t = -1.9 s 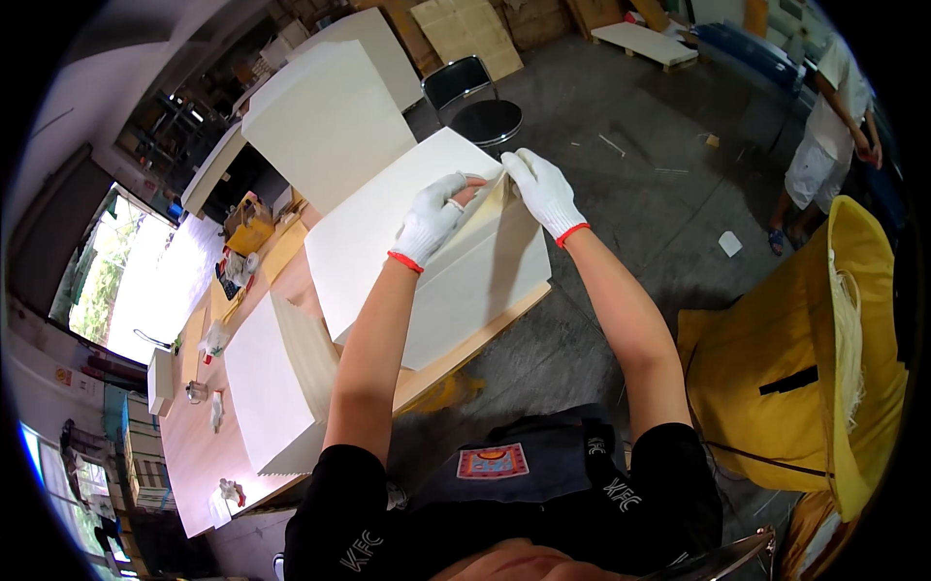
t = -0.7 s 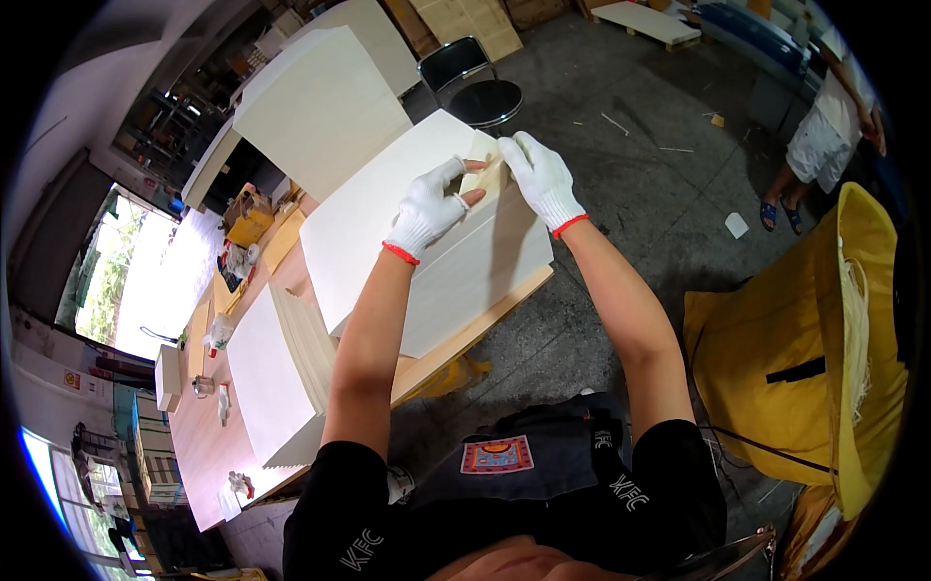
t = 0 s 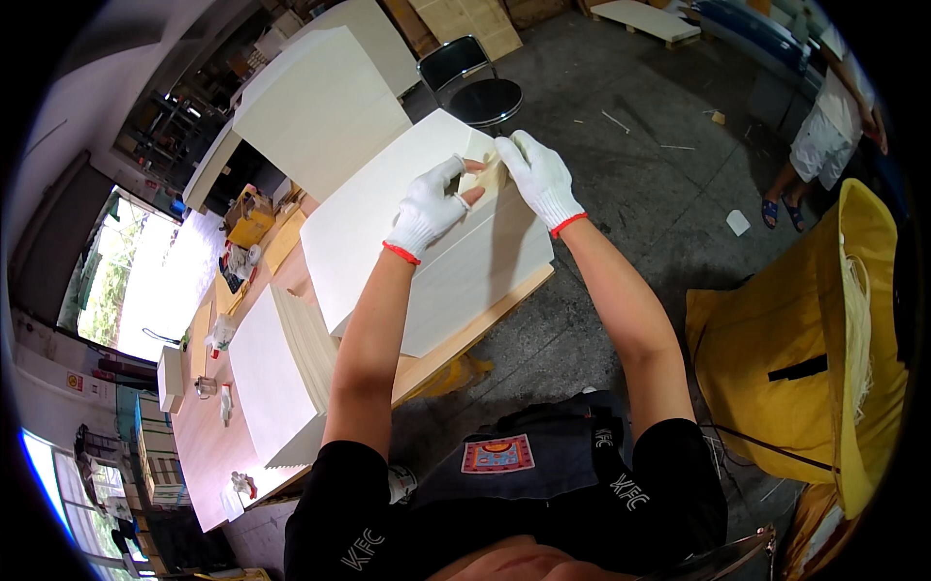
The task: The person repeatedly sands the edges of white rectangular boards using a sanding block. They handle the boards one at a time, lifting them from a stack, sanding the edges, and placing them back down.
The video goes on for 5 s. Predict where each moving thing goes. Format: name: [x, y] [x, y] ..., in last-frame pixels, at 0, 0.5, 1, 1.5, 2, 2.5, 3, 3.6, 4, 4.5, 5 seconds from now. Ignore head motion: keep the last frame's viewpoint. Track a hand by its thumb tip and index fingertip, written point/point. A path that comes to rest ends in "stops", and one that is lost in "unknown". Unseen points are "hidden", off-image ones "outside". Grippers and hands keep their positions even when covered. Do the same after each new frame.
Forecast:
left hand: [479, 191]/[476, 170] [478, 194]/[473, 175] [471, 187]/[476, 170] [475, 185]/[477, 168] [472, 186]/[476, 169] [475, 189]/[477, 173] [484, 201]/[476, 172] [462, 180]/[477, 162] [460, 181]/[473, 172] [478, 197]/[475, 171] [433, 206]/[431, 174]
right hand: [500, 140]/[509, 156] [499, 141]/[509, 156] [499, 140]/[510, 156] [497, 143]/[509, 157] [496, 144]/[509, 159] [497, 142]/[509, 159] [498, 143]/[508, 157] [503, 170]/[527, 161] [486, 145]/[504, 155] [503, 145]/[510, 156] [504, 145]/[524, 149]

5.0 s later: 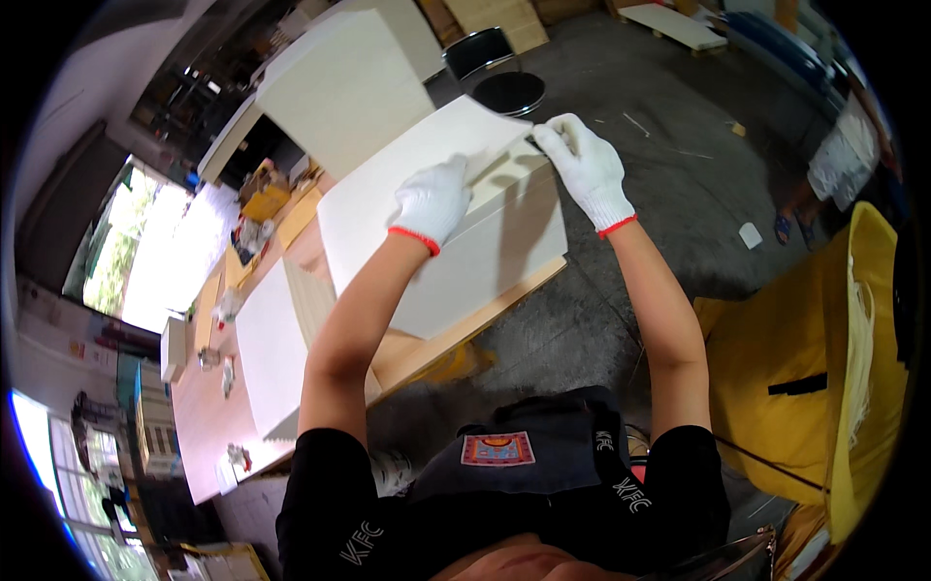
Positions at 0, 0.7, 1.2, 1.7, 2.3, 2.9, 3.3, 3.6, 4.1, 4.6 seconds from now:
batch of white paper sheets: [404, 177] [243, 247] [192, 266] [249, 315] [283, 341] [286, 346] [287, 346] [288, 345] [289, 344] [277, 334]
left hand: [455, 188]/[456, 157] [201, 289]/[197, 272] [174, 296]/[170, 278] [214, 393]/[205, 378] [281, 433]/[270, 417] [279, 434]/[273, 431] [280, 433]/[273, 433] [280, 434]/[274, 427] [281, 434]/[275, 433] [240, 416]/[224, 406]
right hand: [531, 134]/[549, 140] [373, 312]/[354, 261] [288, 294]/[236, 273] [265, 306]/[257, 277] [326, 386]/[313, 357] [340, 380]/[327, 373] [341, 380]/[333, 373] [342, 381]/[333, 374] [345, 383]/[333, 376] [357, 389]/[332, 367]

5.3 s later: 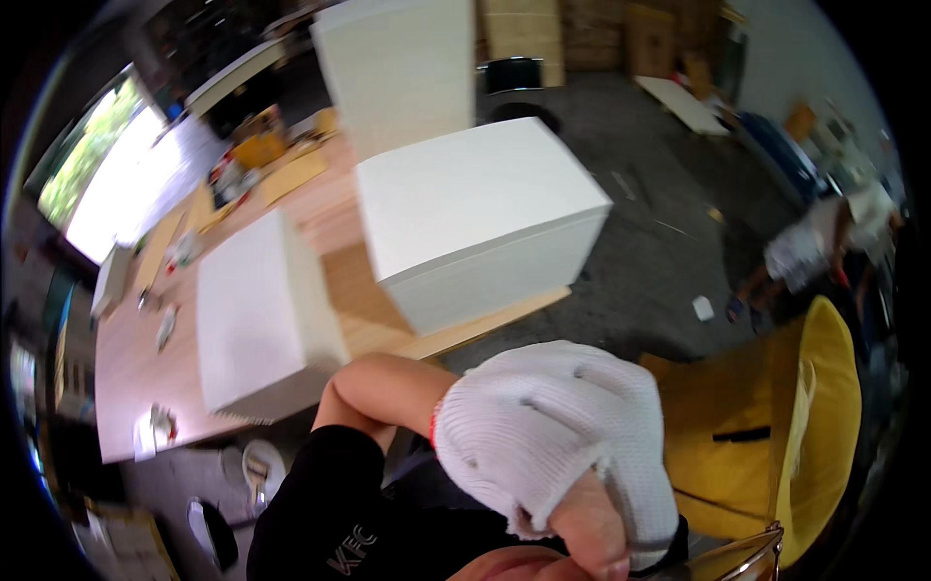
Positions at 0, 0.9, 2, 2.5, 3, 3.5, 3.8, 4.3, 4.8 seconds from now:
left hand: [576, 566]/[606, 570] [757, 488]/[735, 514] [745, 506]/[773, 519] [746, 481]/[733, 509] [597, 353]/[596, 368] [576, 344]/[574, 359] [562, 335]/[560, 354] [532, 353]/[532, 370] [613, 442]/[611, 442]
right hand: [485, 399]/[481, 381] [570, 459]/[577, 445] [551, 427]/[555, 413] [529, 403]/[531, 387] [482, 401]/[479, 383] [480, 406]/[477, 390] [477, 407]/[474, 391] [482, 410]/[479, 393] [501, 413]/[497, 398]

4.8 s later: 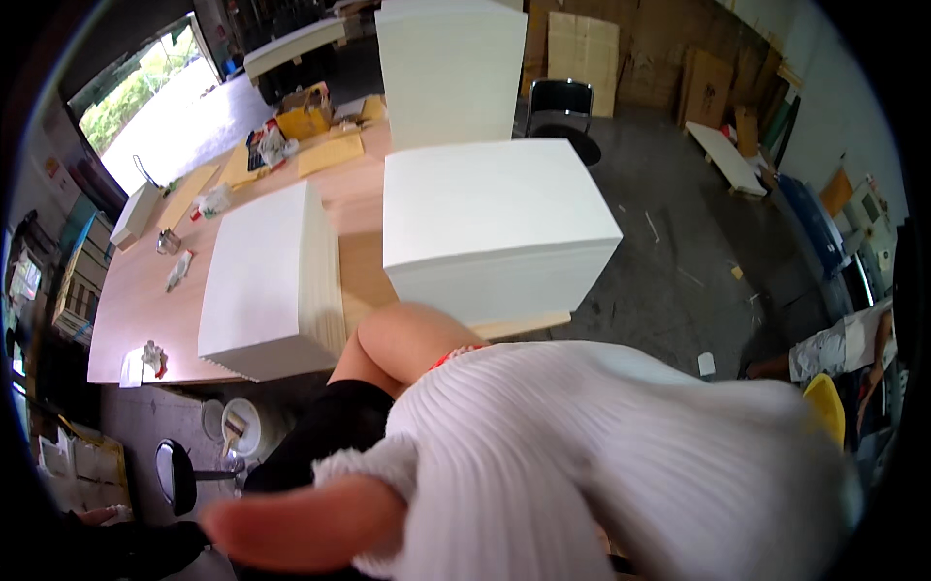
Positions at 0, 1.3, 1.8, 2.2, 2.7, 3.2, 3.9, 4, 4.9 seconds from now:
left hand: [571, 463]/[573, 470] [529, 406]/[549, 401] [216, 369]/[229, 337] [590, 263]/[616, 240] [582, 230]/[582, 219] [593, 234]/[602, 221] [590, 237]/[599, 224] [590, 238]/[599, 225] [595, 230]/[603, 219]
right hand: [489, 424]/[490, 409] [486, 421]/[487, 403] [483, 426]/[484, 410] [639, 290]/[631, 289] [614, 222]/[630, 222] [641, 215]/[632, 231] stops

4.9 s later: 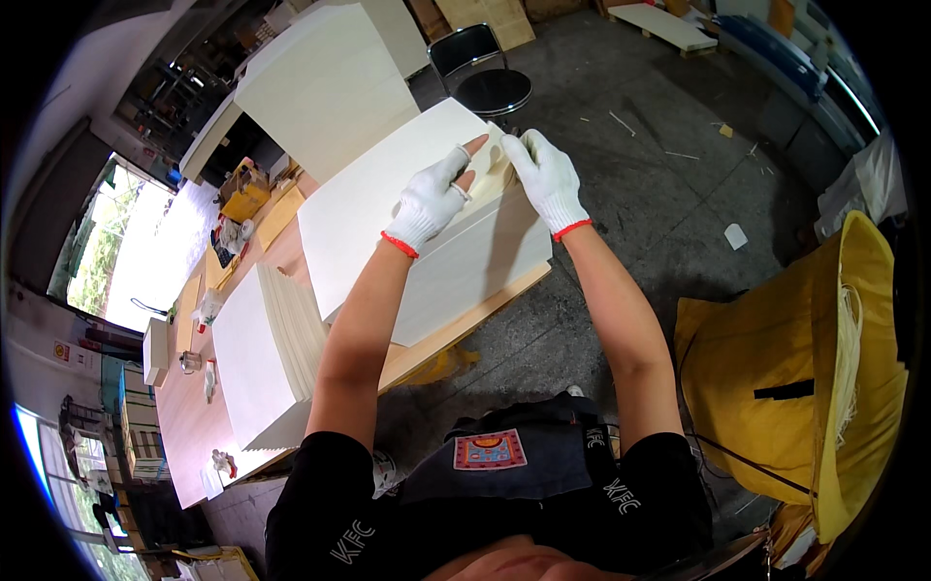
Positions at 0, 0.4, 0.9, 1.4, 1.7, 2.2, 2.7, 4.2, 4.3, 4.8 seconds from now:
left hand: [476, 178]/[481, 162] [484, 189]/[482, 169] [486, 191]/[484, 171] [481, 184]/[485, 170] [487, 192]/[484, 172] [488, 196]/[486, 173] [481, 188]/[486, 167] [491, 197]/[488, 161] [490, 195]/[488, 162] [434, 192]/[440, 155]

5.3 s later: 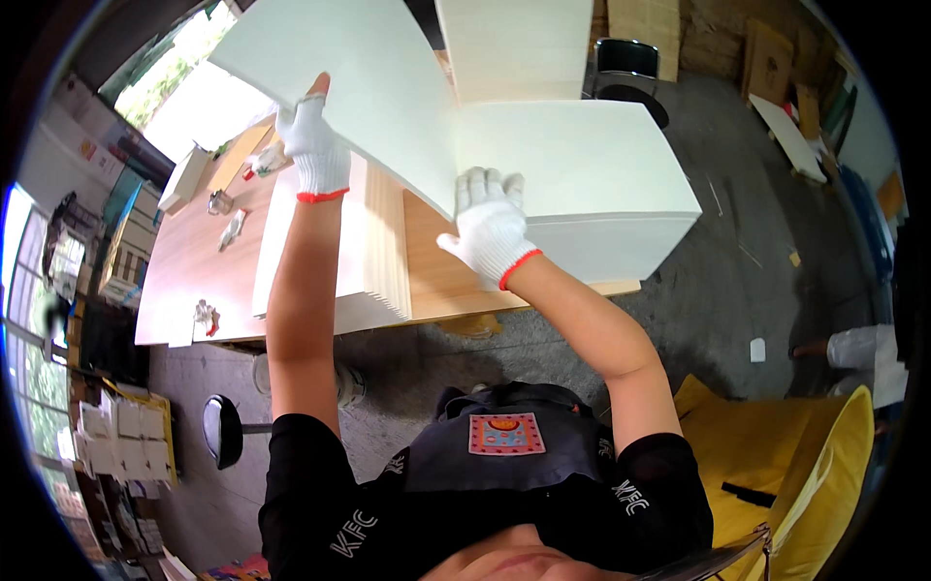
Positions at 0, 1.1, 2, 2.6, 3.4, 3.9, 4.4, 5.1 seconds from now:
batch of white paper sheets: [356, 80] [364, 138] [316, 231] [319, 232] [316, 236] [317, 236] [318, 235] [323, 221]
left hand: [317, 90]/[308, 65] [274, 133]/[237, 81] [277, 319]/[267, 302] [271, 319]/[265, 307] [266, 318]/[259, 311] [268, 319]/[262, 309] [271, 321]/[264, 307] [309, 238]/[306, 212]
right hand: [446, 232]/[468, 174] [410, 126]/[413, 71] [371, 299]/[362, 260] [380, 299]/[359, 272] [382, 297]/[361, 272] [382, 297]/[361, 274] [385, 297]/[362, 275] [469, 240]/[469, 193]

